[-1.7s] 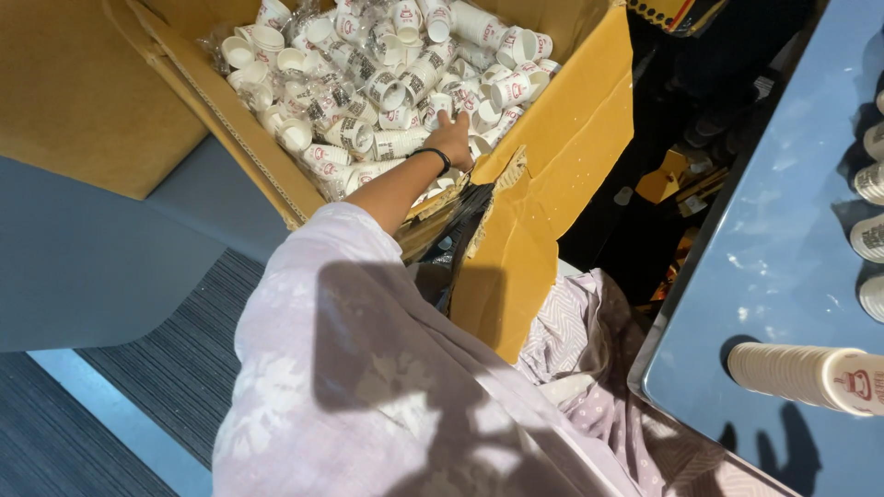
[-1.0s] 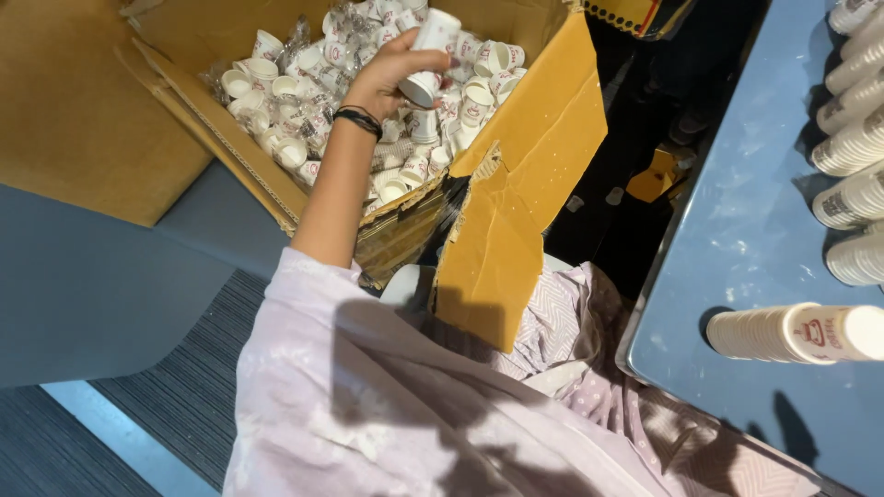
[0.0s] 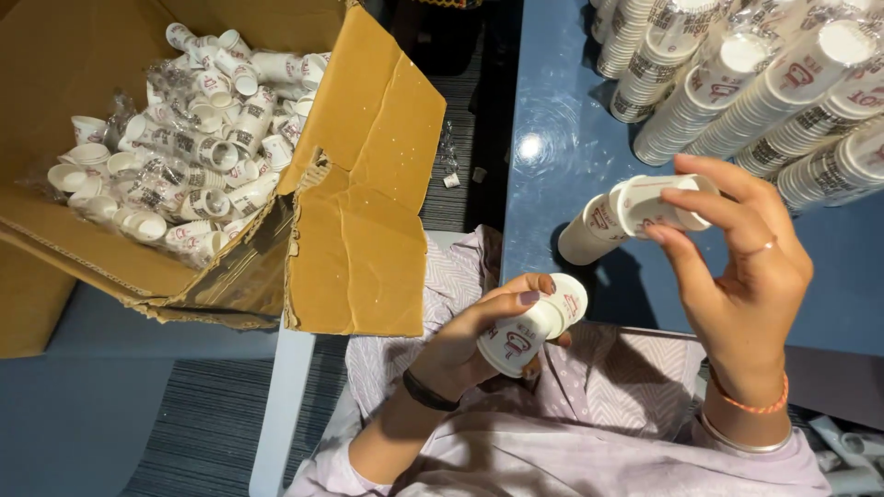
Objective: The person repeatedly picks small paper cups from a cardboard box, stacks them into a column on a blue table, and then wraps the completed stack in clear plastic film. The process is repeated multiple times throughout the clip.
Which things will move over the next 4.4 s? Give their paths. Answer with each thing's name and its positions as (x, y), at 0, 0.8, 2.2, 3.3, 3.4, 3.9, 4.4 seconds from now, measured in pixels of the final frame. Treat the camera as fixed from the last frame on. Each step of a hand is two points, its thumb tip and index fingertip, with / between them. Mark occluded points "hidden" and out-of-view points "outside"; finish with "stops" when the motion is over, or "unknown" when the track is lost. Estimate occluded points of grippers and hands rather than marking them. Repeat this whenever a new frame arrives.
handful of white paper cups: (530, 327) (499, 326) (531, 284) (534, 289) (553, 288) (572, 280) (584, 293)
white paper cup with red print: (663, 204) (640, 193) (640, 193) hidden hidden hidden hidden
white paper cup with red print: hidden (587, 265) (629, 237) (756, 174) (777, 147) (753, 182) (615, 251)
left hand: (527, 292)/(554, 289) (492, 278)/(555, 238) (525, 261)/(539, 266) (521, 266)/(546, 240) (550, 270)/(552, 228) (576, 274)/(563, 243) (594, 304)/(566, 226)
right hand: (645, 227)/(673, 198) (589, 302)/(589, 246) (607, 269)/(662, 240) (703, 198)/(759, 178) (764, 141)/(803, 121) (790, 167)/(795, 158) (632, 249)/(632, 232)

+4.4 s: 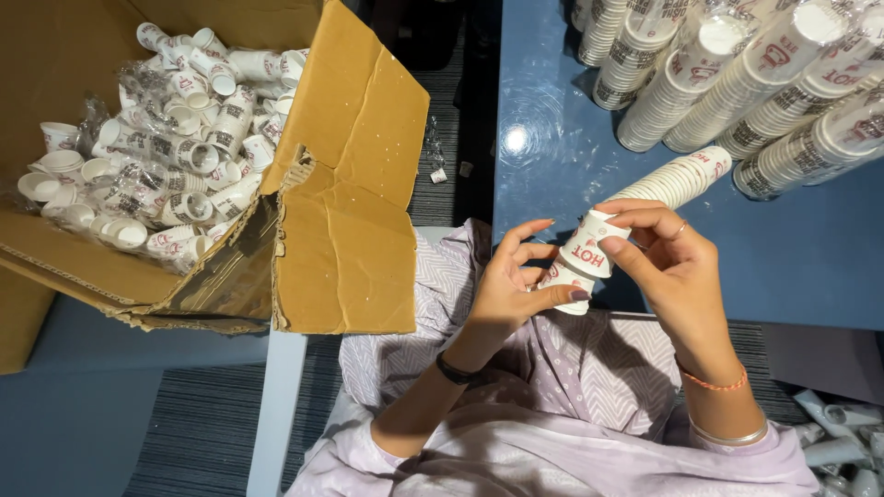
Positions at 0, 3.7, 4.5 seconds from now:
clear printed plastic sleeve: hidden (337, 61) (504, 392)
left hand: (576, 297)/(546, 221) (329, 87)/outside (596, 278)/(608, 266)

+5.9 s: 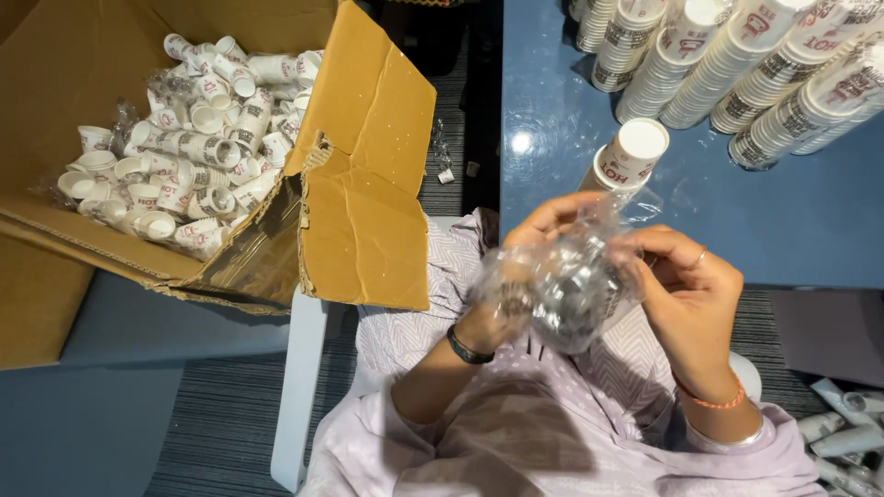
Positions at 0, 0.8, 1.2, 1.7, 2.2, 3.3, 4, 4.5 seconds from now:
tall stack of paper cups: (622, 166) (622, 166) (622, 166) (622, 166) (606, 192) (574, 188) (576, 174) (570, 175)
clear printed plastic sleeve: (566, 280) (675, 247) (614, 173) (629, 136) (624, 179) (576, 196) (578, 185) (571, 185)
left hand: (559, 270)/(595, 201) (599, 184)/(611, 164) (591, 144)/(596, 116) (571, 175)/(577, 165) (592, 237)/(583, 173) (576, 272)/(572, 264) (547, 233)/(546, 212) (546, 248)/(549, 227)
right hand: (623, 257)/(622, 243) (682, 162)/(679, 158) (664, 126)/(657, 125) (635, 180)/(628, 176) (605, 247)/(648, 177) (604, 248)/(623, 247) (582, 265)/(579, 254) (585, 250)/(597, 250)

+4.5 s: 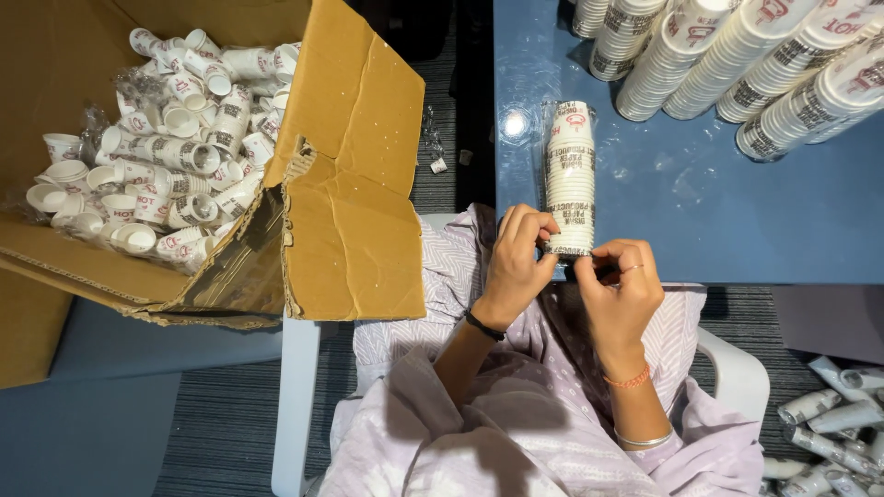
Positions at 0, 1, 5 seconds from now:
tall stack of paper cups: (570, 179) (605, 200) hidden
clear printed plastic sleeve: (570, 182) (611, 193) hidden
left hand: (546, 249)/(548, 229) (568, 249)/(557, 186) (248, 163)/(228, 165)
right hand: (587, 250)/(600, 250) (568, 270)/(585, 255) unknown

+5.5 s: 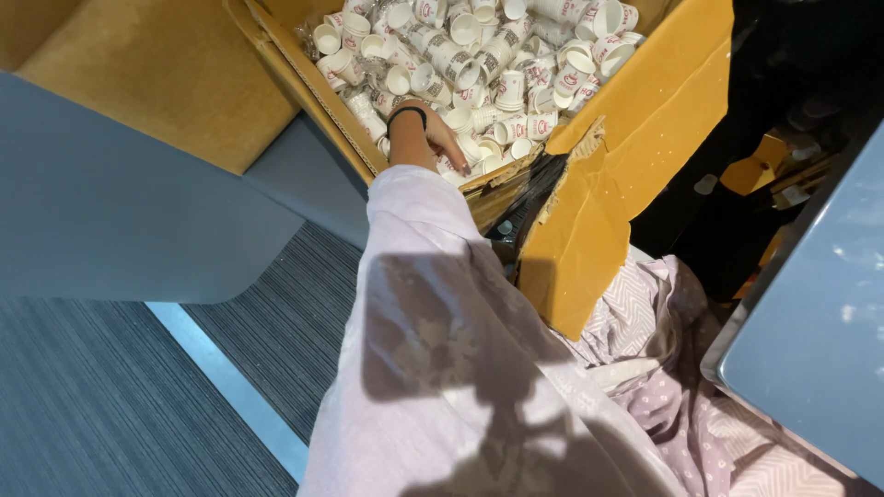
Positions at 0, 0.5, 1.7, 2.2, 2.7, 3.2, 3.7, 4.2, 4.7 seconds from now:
short bunch of nested paper cups: hidden (558, 81) (667, 390) (677, 390) (660, 381) (671, 400) (668, 398) (671, 384) (696, 422)
white paper cup with red print: hidden hidden (760, 429) (746, 393) stops
white paper cup with red print: hidden hidden hidden hidden (818, 479) (820, 441) (820, 441) hidden hidden
white paper cup with red print: hidden hidden hidden hidden hidden hidden (811, 466) (828, 430) (810, 430)
left hand: (468, 169)/(450, 144) (568, 134)/(584, 103) (702, 447)/(719, 397) (715, 441)/(724, 390) (716, 439)/(708, 381) (724, 470)/(721, 401) (721, 457)/(754, 415) (714, 432)/(723, 374) (718, 461)/(747, 419)

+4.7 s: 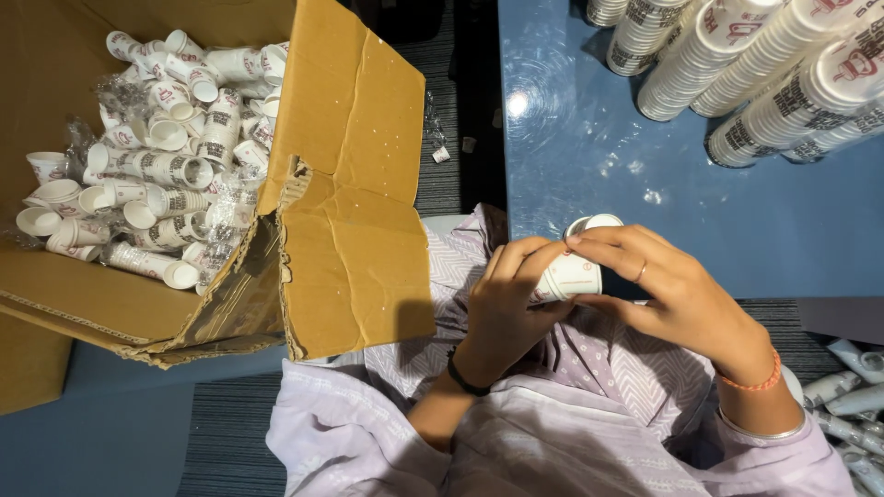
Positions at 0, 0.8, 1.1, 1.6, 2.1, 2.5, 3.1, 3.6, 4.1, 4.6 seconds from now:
large open cardboard box of cups: (166, 174) (166, 174) (166, 174) (166, 174) (166, 174) (166, 174) (158, 165) (150, 170) (132, 148) (142, 147)
short bunch of nested paper cups: (564, 276) (554, 281) (554, 277) (570, 256) (618, 216) (618, 216) (618, 216) hidden hidden hidden
white paper cup with red print: hidden hidden (601, 266) (608, 226) hidden hidden hidden hidden hidden hidden
left hand: (577, 293)/(562, 247) (573, 293)/(552, 249) (591, 301)/(555, 251) (597, 269)/(566, 228) (604, 275)/(570, 203) (283, 300)/(233, 278) (275, 267)/(274, 255) (305, 223)/(280, 257) (296, 222)/(273, 256) (299, 216)/(279, 252)
right hand: (590, 305)/(575, 244) (592, 296)/(601, 228) (611, 290)/(617, 244) (607, 253)/(624, 216) (609, 268)/(619, 179) (598, 272)/(618, 168) unknown

